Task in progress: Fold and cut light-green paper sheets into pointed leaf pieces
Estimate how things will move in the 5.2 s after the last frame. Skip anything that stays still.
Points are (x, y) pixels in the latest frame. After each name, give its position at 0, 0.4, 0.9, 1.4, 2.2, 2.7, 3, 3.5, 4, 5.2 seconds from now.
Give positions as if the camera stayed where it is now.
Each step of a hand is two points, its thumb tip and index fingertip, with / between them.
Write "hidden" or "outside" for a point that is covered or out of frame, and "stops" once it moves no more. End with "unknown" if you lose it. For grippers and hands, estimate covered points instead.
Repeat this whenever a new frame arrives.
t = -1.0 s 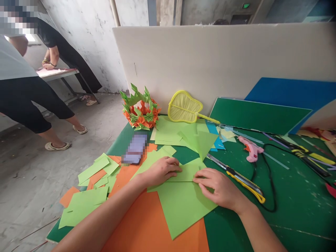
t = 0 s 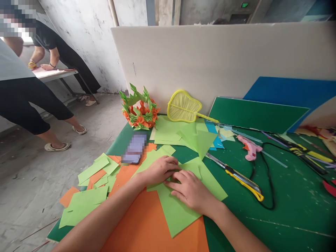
yellow utility knife: (236, 176) (236, 176) (227, 170) (229, 170) (224, 172) (223, 175) (222, 179) (223, 177) (223, 179) (220, 179)
left hand: (176, 170)/(182, 172) (178, 181)/(182, 172) (177, 182)/(182, 172) (177, 181)/(181, 171) (177, 180)/(180, 171) (176, 180)/(179, 171) (178, 182)/(183, 175) (178, 174)/(185, 174) (178, 174)/(185, 174) (177, 182)/(179, 177)
right hand: (171, 192)/(164, 183) (196, 180)/(202, 191) (217, 165)/(214, 161) (227, 169)/(219, 165) (220, 171)/(211, 166) (216, 174)/(207, 169) (209, 177)/(202, 173) (210, 176)/(202, 173) (212, 178)/(206, 178) (208, 178)/(200, 174)

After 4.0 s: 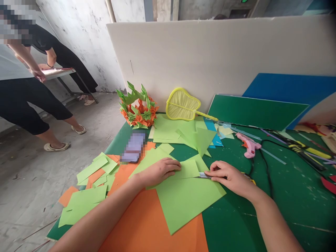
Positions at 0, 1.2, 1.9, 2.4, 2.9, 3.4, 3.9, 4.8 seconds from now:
yellow utility knife: (222, 177) (218, 177) (217, 180) (215, 181) (210, 182) stops
left hand: (176, 173)/(183, 173) (176, 181)/(177, 176) (176, 176)/(176, 178) (173, 170)/(177, 177) (173, 171)/(180, 174) (171, 177)/(180, 175) (170, 177)/(181, 177) (167, 179)/(180, 177)
right hand: (210, 176)/(204, 176) (206, 176)/(199, 173) (204, 179)/(201, 182) (202, 180)/(200, 183) (197, 181)/(192, 182) stops

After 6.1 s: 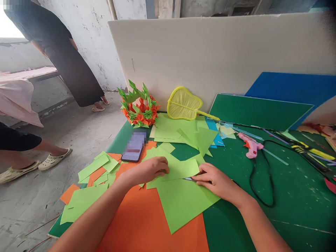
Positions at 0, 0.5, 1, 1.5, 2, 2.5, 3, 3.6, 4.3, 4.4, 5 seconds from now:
yellow utility knife: (210, 182) (210, 182) (211, 182) (211, 182) (212, 182) (212, 183) (212, 182) (212, 183) (205, 184) (205, 184) (198, 186)
left hand: (166, 173)/(169, 176) (156, 179)/(165, 187) (163, 189)/(173, 181) (157, 193)/(171, 180) (154, 197)/(169, 184) (163, 191)/(165, 193) (174, 179)/(181, 170) (173, 181)/(182, 173) (173, 181)/(182, 174) (173, 181)/(182, 174) (170, 177)/(182, 174)
right hand: (197, 181)/(191, 181) (197, 181)/(191, 181) (198, 181)/(192, 180) (198, 181)/(192, 181) (198, 182)/(191, 180) (197, 181)/(190, 180) (196, 182)/(192, 182) (198, 181)/(191, 181) (195, 183)/(189, 184) (194, 183)/(188, 185) (189, 185)/(188, 189)

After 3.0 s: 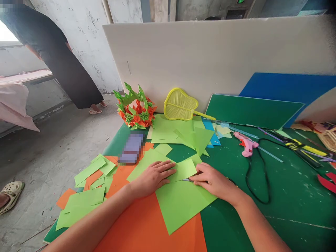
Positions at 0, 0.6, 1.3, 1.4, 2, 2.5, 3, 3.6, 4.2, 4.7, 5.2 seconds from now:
yellow utility knife: (208, 182) (208, 182) (201, 184) (201, 184) (194, 186) (188, 188) (206, 172) (219, 172) stops
folded light-green paper triangle: (173, 174) (173, 176) (171, 177) (171, 177) (168, 178) (167, 180) (170, 179) (171, 181) (167, 177) (186, 147) (202, 137)
light-green paper strip: hidden hidden hidden hidden hidden hidden (183, 170) (182, 167) (161, 150) (156, 149) (156, 153)
left hand: (171, 180)/(179, 171) (170, 181)/(179, 174) (171, 182)/(179, 174) (171, 182)/(179, 174) (168, 177)/(179, 175) (168, 177)/(180, 175) (174, 185)/(179, 172) (170, 178)/(178, 165) (152, 156)/(150, 148) (149, 155)/(151, 149) (149, 158)/(157, 155)
right hand: (194, 182)/(189, 182) (195, 181)/(189, 182) (192, 183)/(186, 184) (191, 183)/(186, 185) (187, 185)/(185, 190) (183, 187)/(181, 191) (203, 172)/(194, 167) (196, 171)/(193, 166) (188, 184)/(181, 178) (210, 158)/(206, 156) (214, 159)/(209, 150)

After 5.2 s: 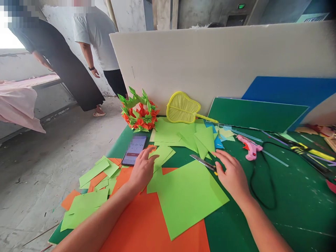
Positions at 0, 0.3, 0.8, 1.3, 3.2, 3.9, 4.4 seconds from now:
yellow utility knife: (214, 169) (216, 170) (228, 164) (236, 177) stops
light-green paper sheet: (189, 197) (189, 197) (189, 197) (189, 192) (178, 166) (185, 166) (187, 165)
left hand: (152, 160)/(160, 157) (177, 194)/(178, 169) (176, 194)/(179, 171) (175, 191)/(178, 169) unknown
right hand: (218, 162)/(212, 153) (211, 169)/(209, 163) (223, 160)/(224, 155) (204, 168)/(200, 160) (190, 184)/(185, 174) (190, 174)/(189, 158) (187, 173)/(189, 156)

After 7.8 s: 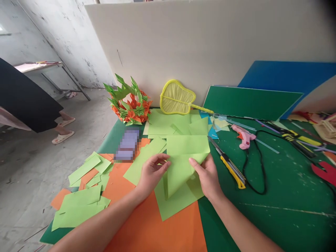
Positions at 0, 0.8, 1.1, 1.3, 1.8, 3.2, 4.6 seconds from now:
light-green paper sheet: (185, 160) (180, 163) (180, 163) (180, 163) (179, 164) stops
left hand: (170, 163)/(168, 159) (168, 165)/(167, 162) (166, 165)/(167, 163) (166, 166)/(167, 163) (172, 185)/(171, 158) (162, 203)/(174, 163) unknown
right hand: (192, 157)/(198, 144) (178, 180)/(170, 175) (177, 180)/(169, 175) stops

